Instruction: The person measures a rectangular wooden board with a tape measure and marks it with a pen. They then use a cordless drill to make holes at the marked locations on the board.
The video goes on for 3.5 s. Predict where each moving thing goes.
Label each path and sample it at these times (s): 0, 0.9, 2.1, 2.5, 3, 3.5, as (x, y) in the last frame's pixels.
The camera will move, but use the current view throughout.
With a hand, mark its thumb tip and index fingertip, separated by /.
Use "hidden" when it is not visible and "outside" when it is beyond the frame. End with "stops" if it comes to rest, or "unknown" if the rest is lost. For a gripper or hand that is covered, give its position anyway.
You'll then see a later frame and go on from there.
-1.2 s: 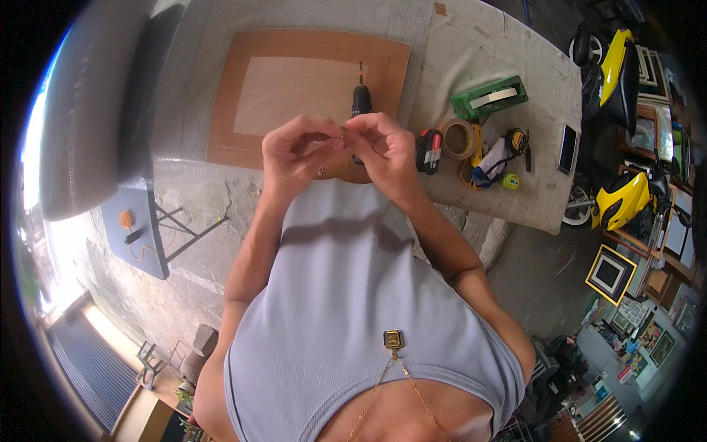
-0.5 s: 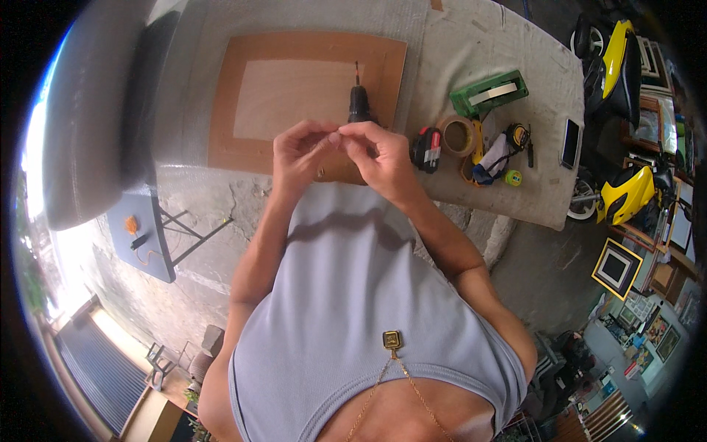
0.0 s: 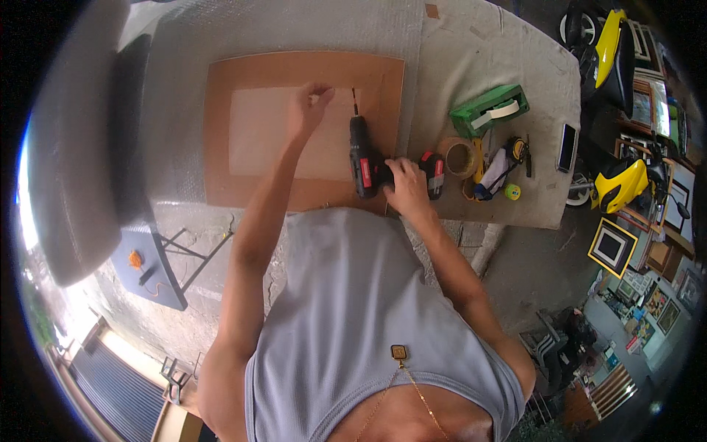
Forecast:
black and red cordless drill: (367, 166) (373, 169) (394, 194) (405, 155) (404, 122) (403, 107)
small metal hanger with screw: (330, 96) (335, 65) (336, 66) (336, 66) (341, 65) (344, 64)
left hand: (332, 91)/(328, 88) (334, 67)/(333, 62) (333, 65)/(334, 61) (333, 64)/(332, 59) (338, 65)/(334, 59) (341, 64)/(337, 60)
right hand: (392, 184)/(389, 160) (375, 193)/(388, 163) (398, 198)/(388, 202) (388, 183)/(395, 169) (388, 156)/(390, 144) (392, 142)/(393, 124)

